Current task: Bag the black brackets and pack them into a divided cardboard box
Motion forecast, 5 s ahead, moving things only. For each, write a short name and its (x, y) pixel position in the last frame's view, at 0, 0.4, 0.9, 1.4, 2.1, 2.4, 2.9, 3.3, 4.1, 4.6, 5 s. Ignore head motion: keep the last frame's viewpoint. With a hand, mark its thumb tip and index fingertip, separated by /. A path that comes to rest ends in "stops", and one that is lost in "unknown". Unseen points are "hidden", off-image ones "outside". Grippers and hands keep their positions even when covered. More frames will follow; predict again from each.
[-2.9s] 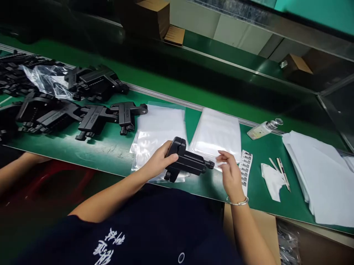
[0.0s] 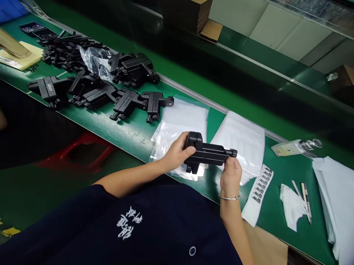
black plastic bracket: (205, 153) (202, 148) (214, 154) (215, 169) (210, 155) (202, 155) (191, 148) (197, 151) (197, 151) (194, 151) (191, 154)
white strip of barcode labels: (258, 193) (258, 193) (258, 193) (258, 193) (258, 193) (258, 193) (260, 195) (259, 202) (263, 196) (257, 188) (257, 188)
small barcode sticker: hidden hidden hidden hidden hidden hidden (258, 201) (256, 206) (235, 180) (220, 163) (195, 157)
left hand: (195, 145)/(195, 135) (190, 134)/(192, 132) (203, 136)/(206, 133) (218, 149)/(222, 145) (193, 145)/(201, 146) (192, 136)/(197, 148) (194, 136)/(193, 131) (238, 191)/(236, 187) (250, 222)/(261, 191) (184, 146)/(190, 134) (185, 156)/(191, 142)
right hand: (230, 158)/(224, 155) (228, 160)/(217, 154) (230, 168)/(234, 153) (227, 164)/(220, 161) (232, 163)/(227, 161) (213, 165)/(220, 159) (262, 208)/(262, 208) (258, 227)/(261, 221) (269, 232)/(268, 223) (227, 166)/(222, 167) (200, 154)/(198, 159)

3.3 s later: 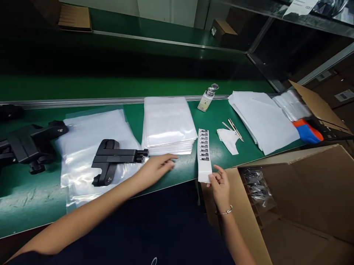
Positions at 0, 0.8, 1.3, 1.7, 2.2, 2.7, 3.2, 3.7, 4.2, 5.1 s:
black plastic bracket: (115, 158) (115, 158) (120, 159) (115, 166) (113, 166) (114, 165) (116, 163) (121, 163) (117, 156) (168, 153)
white strip of barcode labels: (204, 155) (202, 149) (197, 146) stops
small barcode sticker: (204, 159) (173, 155) (147, 152) (124, 164) (123, 165) (122, 165) (122, 164) (126, 164) (128, 156) hidden
clear plastic bag: (97, 153) (97, 153) (97, 153) (97, 153) (97, 153) (97, 153) (97, 153) (97, 153) (97, 153) (108, 155)
left hand: (175, 163)/(177, 159) (201, 176)/(200, 146) (105, 163)/(107, 145) (113, 171)/(112, 152) (113, 171)/(111, 152) (112, 174)/(119, 161) (107, 171)/(121, 166) (116, 179)/(126, 170) (97, 182)/(99, 168) (106, 192)/(114, 193)
right hand: (209, 174)/(213, 167) (212, 172)/(209, 167) (151, 151)/(152, 154) (125, 158)/(129, 163) (124, 158)/(128, 164) (123, 159)/(128, 164) (136, 143)/(139, 147) (136, 153)/(140, 150) (134, 159)/(133, 142) (171, 148)/(172, 136)

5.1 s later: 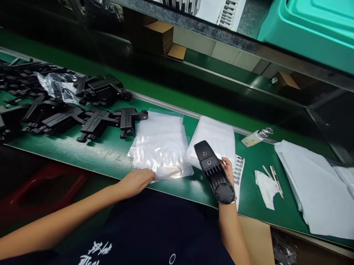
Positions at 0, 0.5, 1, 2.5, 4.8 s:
black plastic bracket: (214, 172) (205, 183) (195, 197) (173, 176) hidden
black plastic bracket: (8, 121) (8, 121) (8, 121) (8, 121) outside
clear plastic bag: (160, 147) (161, 146) (164, 150) (187, 193) hidden
left hand: (153, 176)/(154, 180) (152, 166)/(150, 170) (164, 181)/(161, 183) (159, 181)/(169, 169) (21, 98)/(9, 94)

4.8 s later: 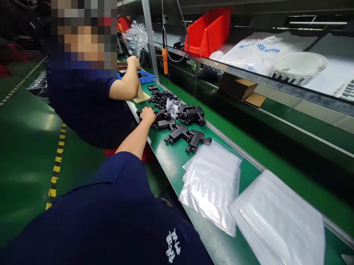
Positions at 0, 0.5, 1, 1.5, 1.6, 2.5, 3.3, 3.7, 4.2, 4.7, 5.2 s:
black plastic bracket: (145, 114) (140, 113) (231, 206) (252, 241) (250, 236) (224, 215) (225, 203) (228, 209) (235, 208) (230, 204) (222, 179)
left hand: (161, 111)/(158, 108) (147, 118)/(149, 122) (222, 207)/(234, 199) (245, 233)/(241, 207) (245, 220)/(240, 206) (221, 199)/(226, 191) (218, 197)/(217, 180) (221, 193)/(220, 183) (228, 191)/(226, 183) (224, 192)/(224, 180) (212, 160)/(216, 168)

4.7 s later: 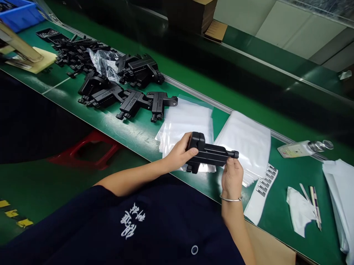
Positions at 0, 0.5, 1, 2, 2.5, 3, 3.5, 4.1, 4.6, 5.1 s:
black plastic bracket: (207, 154) (196, 135) (214, 165) (207, 156) (193, 151) (194, 147) (194, 147) (198, 152) (196, 156) (195, 157)
white strip of barcode labels: (262, 192) (262, 192) (262, 192) (262, 192) (263, 191) (252, 206) (252, 205) (274, 195) stops
small barcode sticker: hidden hidden hidden hidden (265, 193) (258, 205) (263, 214) (227, 182) (200, 158) (198, 157)
left hand: (199, 148)/(198, 135) (181, 119)/(189, 126) (210, 155)/(221, 138) (193, 138)/(199, 147) (200, 136)/(198, 134) (246, 199)/(246, 189) (260, 214)/(260, 209) (214, 149)/(220, 146) (190, 151)/(198, 142) (190, 152)/(199, 143)
right hand: (228, 156)/(223, 155) (203, 172)/(205, 157) (226, 159)/(212, 153) (222, 164)/(223, 160) (257, 199)/(262, 197) (252, 231)/(255, 222) (263, 225)/(263, 221) (269, 198)/(281, 192) (206, 155)/(205, 159) (204, 154)/(204, 160)

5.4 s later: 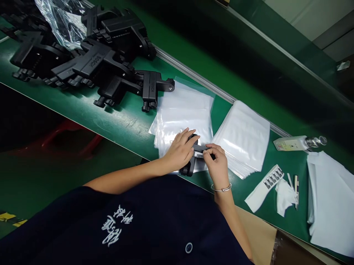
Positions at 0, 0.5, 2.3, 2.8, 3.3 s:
black plastic bracket: (195, 153) (200, 154) (254, 185) (207, 186) (193, 158)
small barcode sticker: (199, 155) (201, 155) hidden (212, 181) (200, 168)
clear plastic bag: (184, 125) (184, 125) (185, 134) (183, 133) (202, 164)
left hand: (190, 148)/(199, 138) (195, 160)/(202, 161) (184, 159)/(181, 162) (190, 156)/(194, 154) (237, 216)/(251, 213)
right hand: (205, 152)/(204, 157) (211, 161)/(213, 148) (252, 177)/(252, 162) (224, 190)/(227, 171) (201, 173)/(202, 161)

